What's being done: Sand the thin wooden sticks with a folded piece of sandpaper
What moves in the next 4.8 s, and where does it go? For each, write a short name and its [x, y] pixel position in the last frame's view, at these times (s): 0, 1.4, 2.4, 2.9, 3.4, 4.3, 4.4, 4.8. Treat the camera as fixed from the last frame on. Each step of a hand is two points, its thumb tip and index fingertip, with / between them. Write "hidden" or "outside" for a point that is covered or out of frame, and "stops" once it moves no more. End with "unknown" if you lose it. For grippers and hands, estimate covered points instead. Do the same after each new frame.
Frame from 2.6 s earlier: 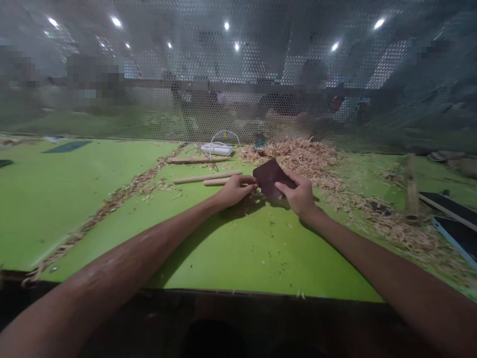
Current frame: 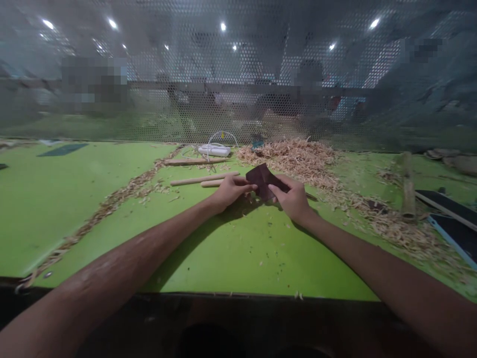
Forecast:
left hand: [257, 186]/[253, 191] [262, 189]/[254, 193] [261, 184]/[250, 187] [255, 171]/[256, 181] [264, 191]/[262, 183] [262, 192]/[265, 191] stops
right hand: [269, 184]/[265, 182] [267, 184]/[266, 179] [265, 186]/[260, 182] [278, 184]/[262, 181] [264, 186]/[258, 182] [267, 184]/[263, 193] stops

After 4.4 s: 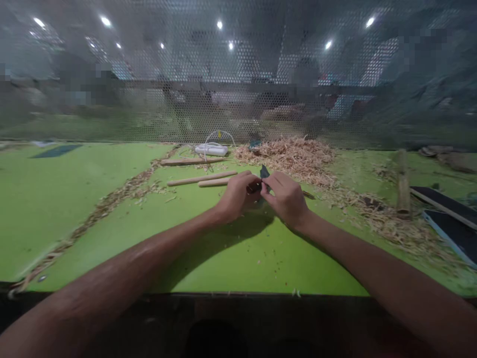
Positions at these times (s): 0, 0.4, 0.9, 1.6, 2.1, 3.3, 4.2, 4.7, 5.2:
dark brown sandpaper sheet: [259, 183] [259, 184] [259, 185] [258, 186] [261, 188] [252, 186] stops
right hand: [265, 183]/[260, 191] [265, 183]/[262, 192] [265, 181]/[259, 183] [266, 176]/[267, 183] [262, 177]/[267, 185] [258, 190]/[260, 187] [257, 187]/[261, 185] [260, 188]/[259, 190] [261, 190]/[260, 191]

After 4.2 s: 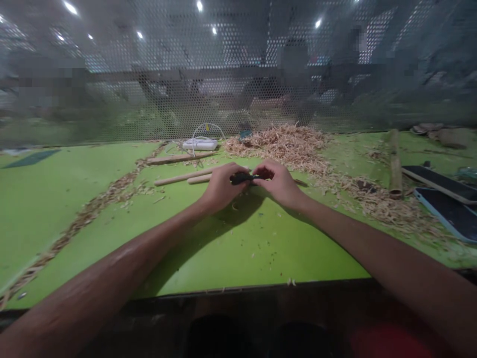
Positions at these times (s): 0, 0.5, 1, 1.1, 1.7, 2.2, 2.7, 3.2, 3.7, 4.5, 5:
left hand: [246, 181]/[248, 176] [244, 183]/[247, 181] [245, 181]/[248, 182] [245, 180]/[247, 182] [245, 182]/[248, 187] [247, 179]/[249, 181] [247, 180]/[251, 183] [245, 181]/[249, 184] [246, 180]/[247, 185] [244, 183]/[247, 184] [249, 183]/[251, 186]
right hand: [249, 178]/[253, 176] [252, 180]/[251, 181] [254, 181]/[252, 183] [254, 181]/[252, 183] [255, 183]/[252, 186] [255, 180]/[254, 180] [253, 181]/[254, 184] stops

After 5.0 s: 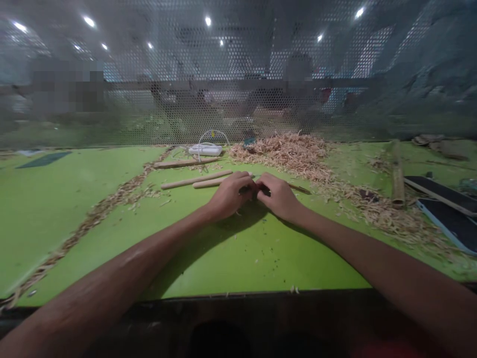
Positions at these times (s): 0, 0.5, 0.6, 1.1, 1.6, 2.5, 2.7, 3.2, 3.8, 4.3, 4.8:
right hand: [259, 191]/[258, 193] [257, 188]/[255, 189] [257, 185]/[252, 186] [261, 183]/[254, 185] [259, 181]/[251, 183] [258, 179]/[252, 183] [258, 179]/[252, 184] [259, 177]/[257, 184] [260, 176]/[262, 181] [257, 174]/[263, 180] [261, 170]/[267, 175]

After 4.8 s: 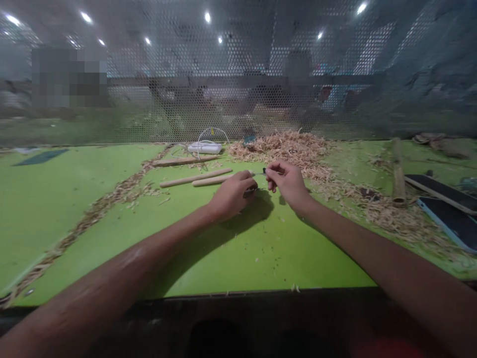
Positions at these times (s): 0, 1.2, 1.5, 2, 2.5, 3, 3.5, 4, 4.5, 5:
small folded sandpaper piece: [265, 171] [255, 183] stops
left hand: [253, 192]/[255, 192] [254, 183]/[253, 187] [255, 184]/[252, 189] [256, 185]/[254, 193] [252, 186]/[252, 191] [255, 187]/[252, 193] [254, 187]/[255, 192] [257, 185]/[256, 190] [256, 185]/[255, 191] [259, 182]/[255, 190]
right hand: [262, 168]/[267, 173] [255, 187]/[256, 188] [258, 184]/[259, 186] [256, 188]/[256, 189] [255, 188]/[257, 189] [254, 190]/[258, 189] [256, 191]/[259, 191] [256, 187]/[260, 185] stops

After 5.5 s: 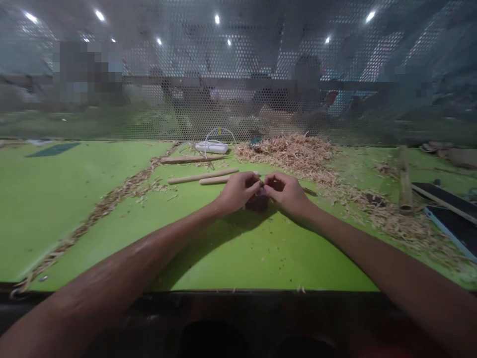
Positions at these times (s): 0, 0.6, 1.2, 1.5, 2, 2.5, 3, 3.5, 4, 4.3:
small folded sandpaper piece: [263, 185] [263, 186] [263, 186] [264, 186] [264, 184] [264, 184] [264, 183] [264, 181] [257, 175] [262, 179]
left hand: [261, 184]/[260, 191] [263, 186]/[260, 192] [263, 187]/[261, 190] [264, 186]/[261, 190] [267, 185]/[261, 188] [266, 185]/[260, 189] [268, 182]/[262, 187] [268, 180]/[263, 187] [260, 176]/[257, 181] [266, 180]/[260, 186]

